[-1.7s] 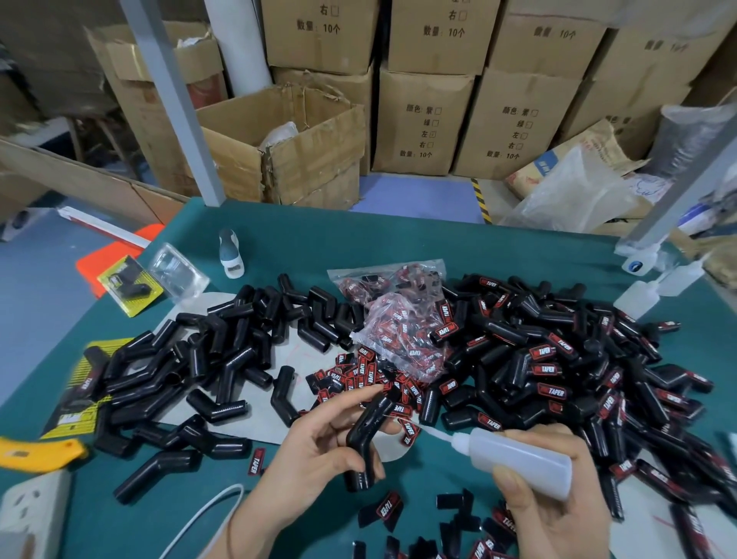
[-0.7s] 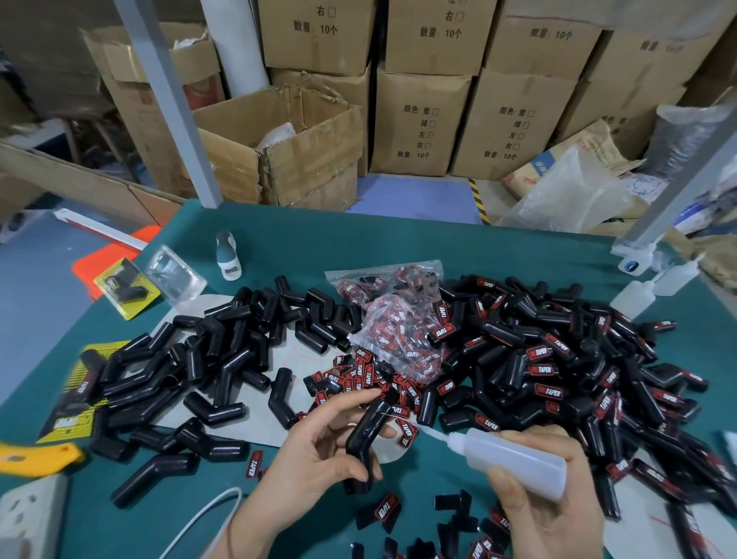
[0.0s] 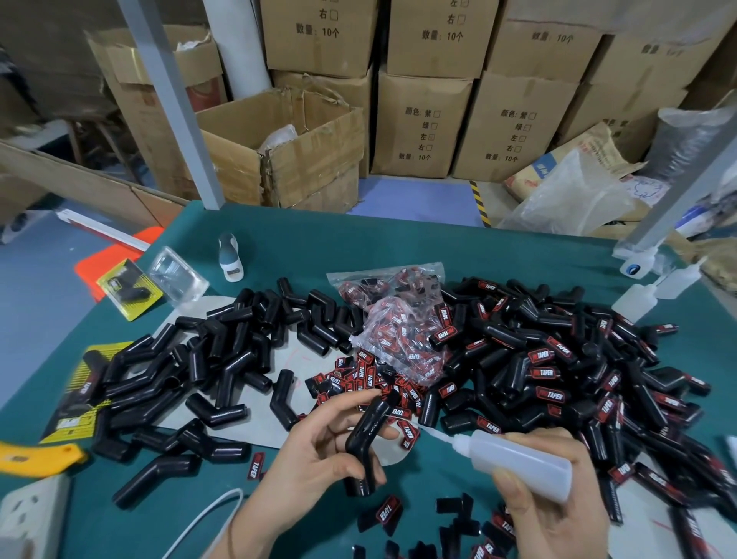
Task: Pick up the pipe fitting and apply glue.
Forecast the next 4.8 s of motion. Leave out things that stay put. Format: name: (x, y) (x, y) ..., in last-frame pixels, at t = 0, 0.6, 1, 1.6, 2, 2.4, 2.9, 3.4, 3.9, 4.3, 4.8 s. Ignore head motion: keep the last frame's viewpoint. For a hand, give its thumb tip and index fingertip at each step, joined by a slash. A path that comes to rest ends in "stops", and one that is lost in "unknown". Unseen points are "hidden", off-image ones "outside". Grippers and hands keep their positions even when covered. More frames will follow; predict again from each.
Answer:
right hand: (497, 468)/(512, 438) (491, 473)/(504, 439) (487, 473)/(499, 441) (486, 471)/(498, 439) (488, 474)/(499, 439) (491, 472)/(502, 438) (493, 468)/(506, 437) (495, 469)/(507, 437) (492, 471)/(502, 437) (488, 474)/(497, 441) (481, 474)/(492, 442)

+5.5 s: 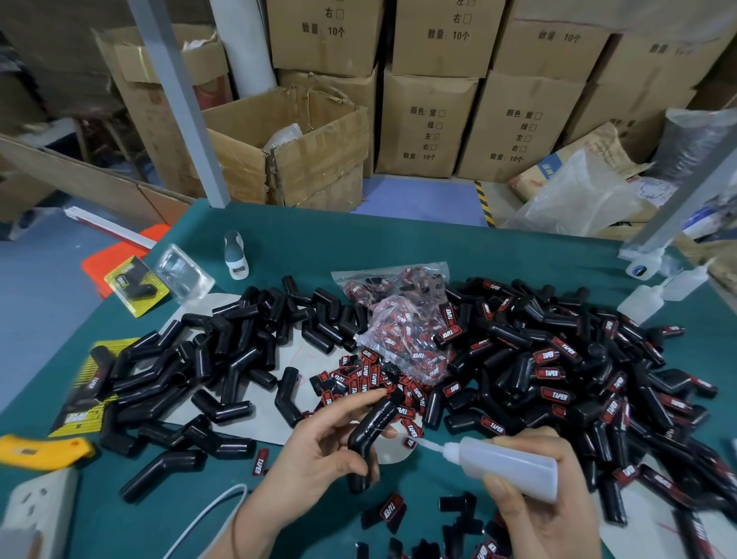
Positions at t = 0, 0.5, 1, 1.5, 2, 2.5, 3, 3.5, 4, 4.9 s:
white glue squeeze bottle: (503, 467) (505, 464) (504, 468) (509, 466) (508, 466) (508, 466) (501, 470) (493, 471) (505, 465) (518, 461)
left hand: (365, 466)/(381, 390) (370, 464)/(380, 390) (369, 465)/(378, 389) (361, 468)/(381, 389) (373, 453)/(378, 386) (356, 455)/(382, 390) (375, 454)/(382, 390) (357, 470)/(386, 395) (356, 471)/(382, 390) (364, 471)/(382, 395)
right hand: (484, 474)/(495, 439) (485, 474)/(497, 439) (484, 476)/(494, 441) (478, 471)/(498, 445) (490, 471)/(503, 438) (491, 474)/(503, 440) (485, 474)/(495, 442) (477, 481)/(484, 447) (489, 475)/(495, 444) (501, 466)/(514, 436)

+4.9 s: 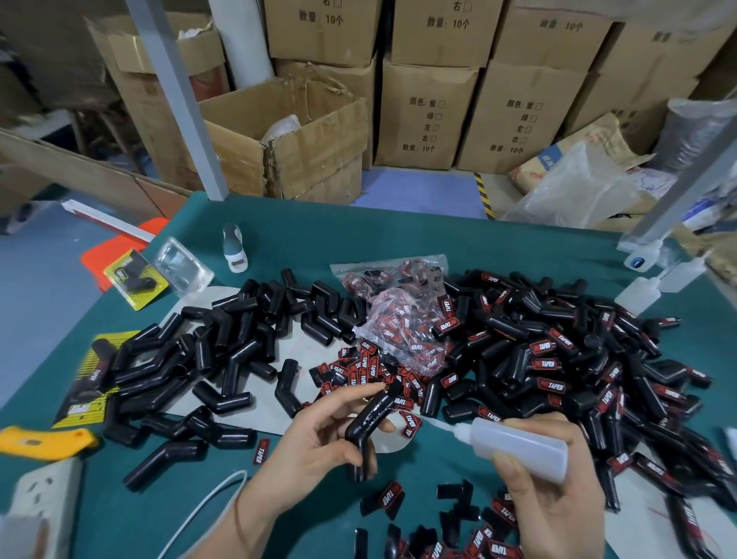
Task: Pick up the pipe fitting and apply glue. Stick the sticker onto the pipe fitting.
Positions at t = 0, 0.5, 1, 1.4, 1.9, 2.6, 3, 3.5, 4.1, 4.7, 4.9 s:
black angled pipe fitting: (362, 426) (363, 427) (364, 429) (363, 426) (372, 408) (346, 396) (353, 397) (358, 397) (346, 388) (357, 394) (360, 398)
white glue squeeze bottle: (514, 448) (515, 447) (510, 450) (528, 444) (455, 431) stops
red and black logo sticker: (389, 494) (389, 494) (389, 494) (389, 494) (389, 494) (389, 494) (387, 500) (385, 483) (382, 459) (383, 429) (385, 425)
left hand: (363, 460)/(381, 386) (358, 455)/(381, 383) (366, 466)/(374, 391) (366, 457)/(377, 384) (378, 416)/(377, 372) (347, 410)/(351, 389) (357, 408)/(355, 382) (359, 408)/(355, 377) (340, 392)/(336, 373) (353, 400)/(345, 354) (359, 403)/(349, 354)
right hand: (497, 454)/(510, 424) (492, 460)/(509, 433) (489, 462)/(504, 433) (502, 448)/(525, 424) (441, 442)/(453, 418) (399, 461)/(399, 454) (387, 486)/(398, 483) (388, 483)/(379, 476) (384, 467)/(393, 461) (381, 429)/(383, 413) (385, 432)/(390, 414)

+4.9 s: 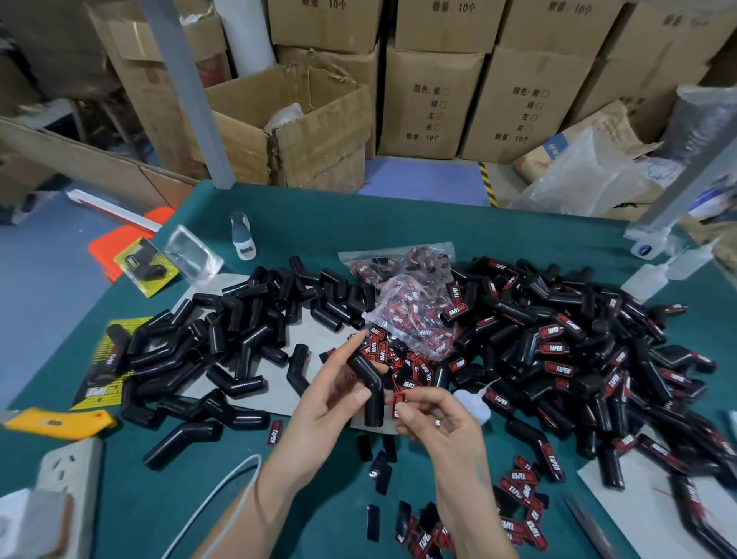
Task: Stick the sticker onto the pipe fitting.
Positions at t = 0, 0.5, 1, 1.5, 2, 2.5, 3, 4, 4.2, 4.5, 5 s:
black angled pipe fitting: (372, 380) (379, 387) (382, 389) (381, 389) (383, 390) (383, 391) (383, 390) (383, 391) (384, 391) (384, 392) (367, 379)
red and black logo sticker: (398, 405) (391, 416) (394, 415) (393, 415) (392, 416) (392, 416) (392, 414) (393, 415) (393, 416) (393, 416) (384, 397)
left hand: (371, 385)/(360, 338) (380, 398)/(370, 345) (382, 400)/(372, 347) (382, 401)/(373, 347) (384, 403)/(375, 349) (384, 403)/(375, 349) (383, 403)/(374, 350) (383, 405)/(380, 350) (384, 406)/(378, 349) (386, 406)/(376, 348) (373, 391)/(349, 333)

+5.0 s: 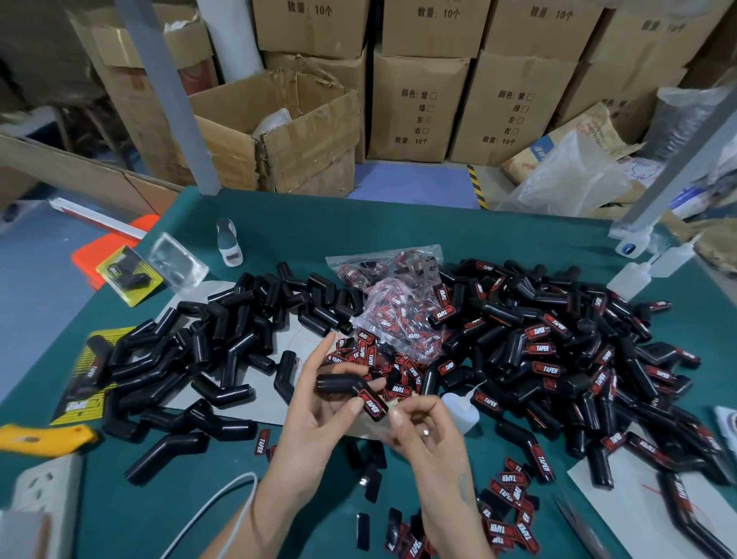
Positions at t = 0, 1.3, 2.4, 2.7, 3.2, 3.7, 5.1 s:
black angled pipe fitting: (355, 385) (365, 399) (349, 360) (360, 393) (361, 398) (361, 400) (363, 410)
red and black logo sticker: (371, 403) (384, 406) (368, 365) (379, 401) (379, 405) (379, 407) (381, 418)
left hand: (360, 397)/(336, 339) (373, 406)/(371, 385) (356, 367)/(355, 344) (371, 402)/(371, 377) (369, 403)/(368, 379) (374, 407)/(372, 384) (373, 414)/(376, 395)
right hand: (389, 411)/(392, 413) (382, 419)/(384, 413) (367, 374)/(361, 370) (383, 410)/(370, 402) (378, 410)/(371, 405) (394, 407)/(382, 434) (383, 420)/(370, 409)

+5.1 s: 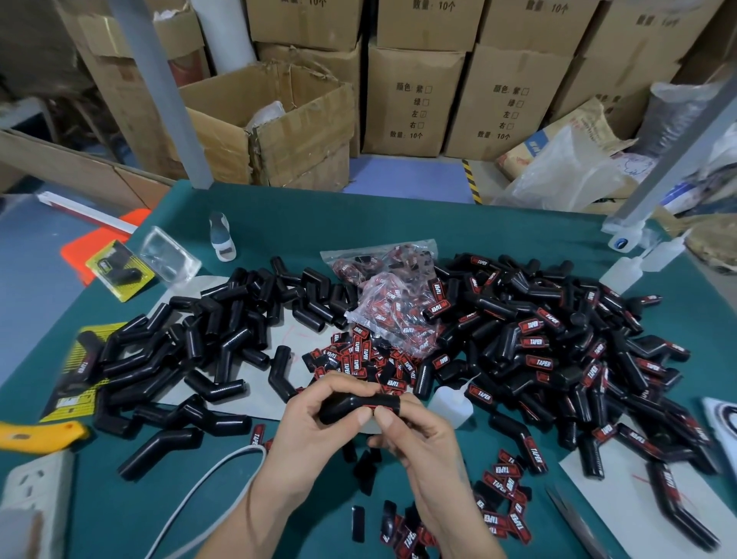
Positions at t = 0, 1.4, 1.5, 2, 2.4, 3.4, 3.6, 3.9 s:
black angled pipe fitting: (357, 403) (350, 403) (354, 405) (354, 402) (350, 406) (346, 418) stops
left hand: (367, 407)/(370, 388) (367, 407)/(369, 392) (365, 407)/(368, 391) (366, 403)/(374, 388) (364, 405)/(376, 388) (373, 409)/(382, 397) (374, 410)/(379, 402) (373, 414)/(378, 405)
right hand: (377, 413)/(365, 403) (381, 403)/(370, 420) (382, 404)/(371, 421) (384, 400)/(376, 435) (379, 408)/(356, 417) (389, 397)/(392, 448) (393, 403)/(379, 449) (392, 403)/(379, 452)

